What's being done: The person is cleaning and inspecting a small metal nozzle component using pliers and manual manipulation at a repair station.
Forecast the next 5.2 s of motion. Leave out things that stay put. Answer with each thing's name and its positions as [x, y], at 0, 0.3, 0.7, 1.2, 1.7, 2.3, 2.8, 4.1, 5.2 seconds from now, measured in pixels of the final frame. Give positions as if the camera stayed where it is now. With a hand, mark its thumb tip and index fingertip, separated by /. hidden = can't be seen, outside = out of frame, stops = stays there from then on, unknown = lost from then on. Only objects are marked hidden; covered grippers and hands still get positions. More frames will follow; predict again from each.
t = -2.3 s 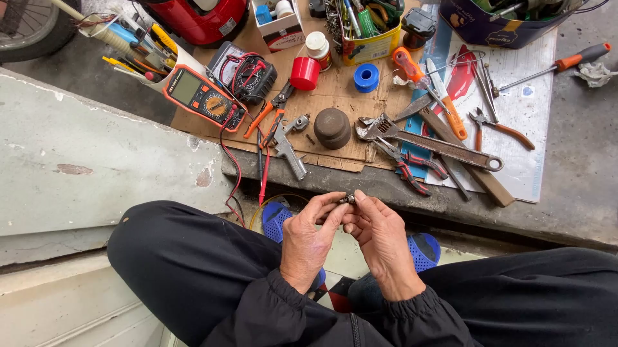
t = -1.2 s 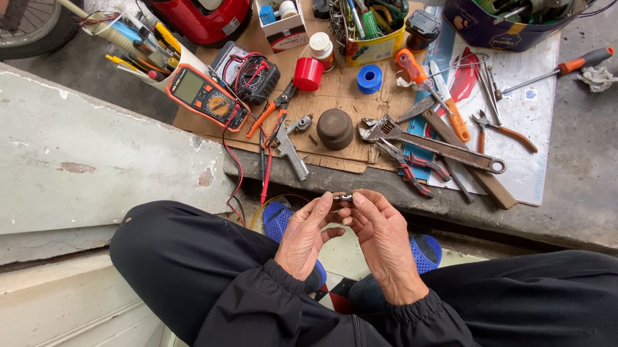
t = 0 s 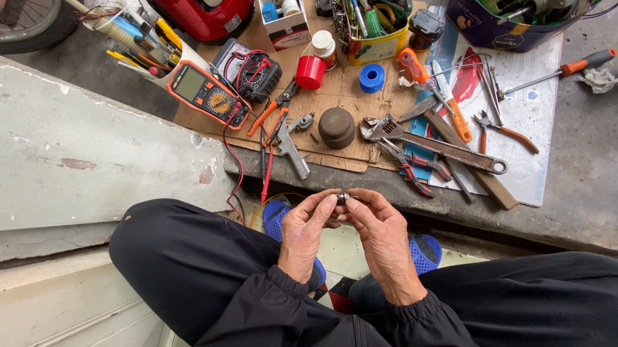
small metal nozzle valve: [343, 197] [342, 197] [342, 197] [340, 195] [342, 197] [350, 201] [348, 198] [350, 176] [338, 189]
small dark coil spring: [315, 139] [315, 139] [315, 139] [315, 139] [315, 139] [315, 139] [315, 139] hidden [314, 186]
left hand: [333, 203]/[339, 193] [332, 201]/[338, 195] [331, 201]/[336, 196] [325, 197]/[336, 194] [330, 200]/[342, 194] [335, 194]/[341, 181] [344, 206]/[343, 190] [313, 141]/[309, 138] [315, 186]/[316, 179]
right hand: [353, 204]/[349, 192] [355, 204]/[347, 194] [352, 205]/[347, 194] [357, 203]/[349, 189] [353, 204]/[348, 193] [383, 187]/[357, 185] [372, 196]/[353, 186] [362, 182]/[355, 171] [352, 193]/[349, 184]

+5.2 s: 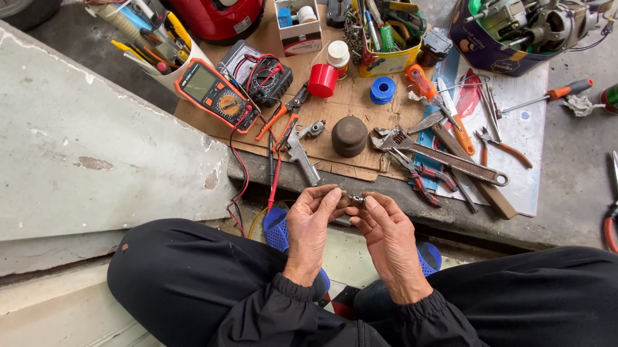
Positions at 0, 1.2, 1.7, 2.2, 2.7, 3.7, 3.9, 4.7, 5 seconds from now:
small metal nozzle valve: [357, 200] [361, 199] [357, 197] [359, 198] [363, 198] [363, 197] [371, 197] [387, 195] [388, 195]
small dark coil spring: [346, 197] [351, 197] [346, 196] [346, 197] [348, 198] [350, 197] [354, 196] [363, 198] [367, 197]
left hand: [336, 196]/[335, 189] [348, 205]/[347, 191] [340, 200]/[338, 190] [338, 198]/[340, 188] [341, 199]/[343, 188] [342, 200]/[346, 187] [345, 202]/[350, 190] [310, 156]/[288, 166] [304, 157]/[297, 168]
right hand: [373, 204]/[367, 195] [377, 202]/[371, 196] [389, 199]/[364, 195] [384, 200]/[363, 194] [379, 202]/[369, 191] [378, 201]/[370, 189] [370, 203]/[374, 190] [376, 198]/[385, 188] [379, 198]/[387, 188]

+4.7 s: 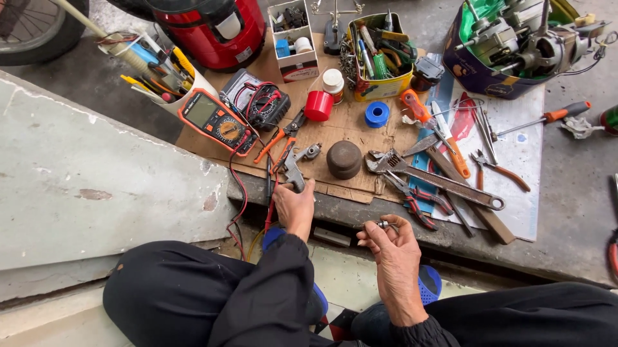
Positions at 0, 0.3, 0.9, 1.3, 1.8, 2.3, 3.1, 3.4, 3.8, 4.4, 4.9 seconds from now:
small metal nozzle valve: [383, 225] [385, 225] [386, 225] [386, 226] [382, 224] [376, 225] [376, 227] [370, 227] [360, 225] [354, 226] [353, 227]
gray metal spray gun body: [294, 168] [295, 166] [325, 202] [335, 220] [337, 220] [340, 224] [335, 228] stops
left hand: [311, 180]/[291, 189] [306, 182]/[300, 192] [319, 218]/[326, 209] [327, 236]/[333, 223] [335, 238]/[339, 225] [341, 243]/[344, 229] [335, 241]/[345, 234] [339, 243]/[350, 234] stops
right hand: [372, 227]/[383, 216] [374, 228]/[384, 217] [376, 229]/[384, 216] [376, 230]/[384, 217] [374, 228]/[381, 216] [367, 230]/[376, 218] [366, 230]/[378, 219] [361, 230]/[370, 220] [369, 225]/[366, 220] [362, 227]/[361, 223] [365, 227]/[353, 227]

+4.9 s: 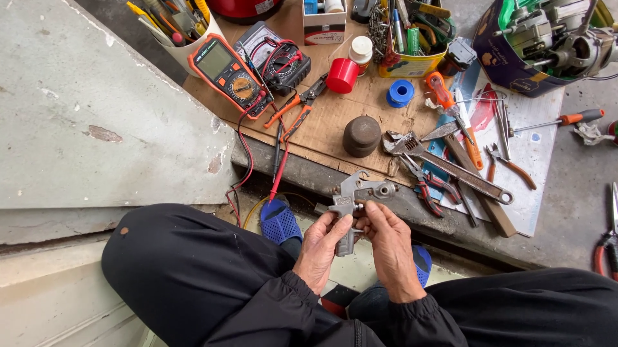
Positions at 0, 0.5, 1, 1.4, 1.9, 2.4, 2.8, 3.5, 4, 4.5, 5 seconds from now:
gray metal spray gun body: [346, 204] [350, 207] [354, 211] [350, 209] [355, 211] [354, 211] [358, 209] [358, 209] [375, 195] [392, 191] [400, 174]
left hand: [347, 221]/[354, 213] [350, 226]/[355, 215] [356, 231]/[359, 222] [354, 229]/[357, 214] [358, 230]/[360, 212] [358, 229]/[361, 213] [362, 230]/[363, 211] [362, 226]/[364, 213] [357, 229]/[366, 199] [380, 191]/[374, 179] [389, 168]/[395, 173]
right hand: [372, 207]/[359, 206] [370, 210]/[367, 214] [372, 204]/[373, 218] [370, 210]/[364, 217] [378, 204]/[364, 214] [369, 203]/[366, 215] [374, 203]/[369, 214] [376, 207]/[369, 209] [405, 202]/[380, 202] [404, 197]/[399, 193] [406, 194]/[415, 172]

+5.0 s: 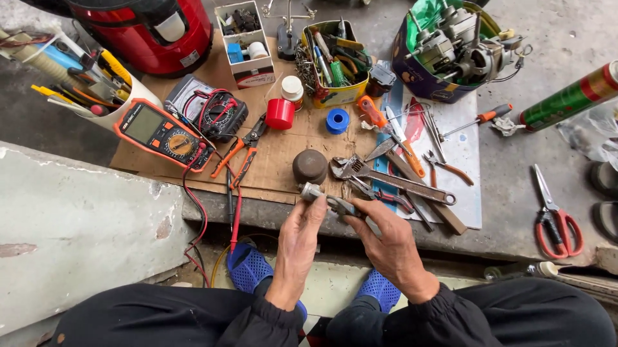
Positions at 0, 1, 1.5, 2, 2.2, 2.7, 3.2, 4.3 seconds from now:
gray metal spray gun body: [336, 205] [313, 192] [282, 186] [260, 184] [261, 183] [266, 187] [263, 185] [313, 163]
rusty adjustable wrench: [393, 180] [398, 180] [360, 215] [331, 238] [326, 242] [322, 242] [317, 234] [374, 237]
left hand: [322, 204]/[333, 203] [269, 201]/[283, 189] [246, 201]/[263, 190] [229, 215]/[233, 195] [234, 216]/[229, 196] [241, 218]/[253, 201] [243, 215]/[241, 199] [338, 173]/[312, 155]
right hand: [346, 223]/[349, 201] [385, 180]/[390, 174] [345, 227]/[338, 227] [315, 237]/[314, 226] [313, 241]/[313, 216] [300, 239]/[310, 205] [295, 230]/[300, 206] [333, 192]/[342, 220]

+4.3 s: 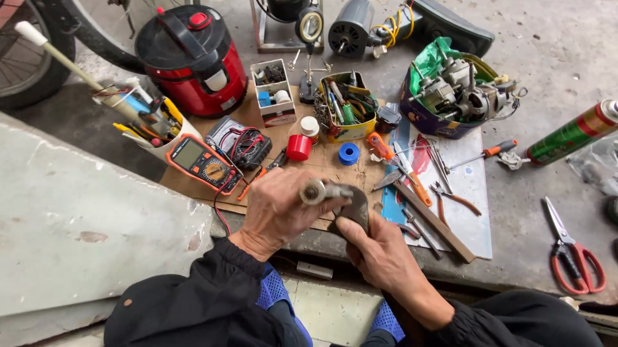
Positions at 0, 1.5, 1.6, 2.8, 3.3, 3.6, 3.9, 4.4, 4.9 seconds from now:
gray metal spray gun body: [323, 193] [325, 166] [326, 168] [333, 189] [339, 189] stops
rusty adjustable wrench: [379, 260] [390, 251] [390, 251] [431, 213] [430, 208] stops
left hand: [344, 202]/[323, 187] [332, 168]/[334, 176] [335, 169]/[336, 178] [342, 167]/[339, 195] [350, 174]/[345, 200] [352, 170]/[345, 198] [353, 172]/[340, 199] [355, 176]/[346, 200] [356, 177]/[345, 201]
right hand: [342, 218]/[350, 244] [371, 214]/[365, 231] [368, 215]/[361, 224] [373, 187]/[368, 189] [359, 198]/[352, 199] [354, 202]/[355, 203] [349, 204]/[353, 202] [352, 208]/[357, 207] [352, 205]/[353, 203]

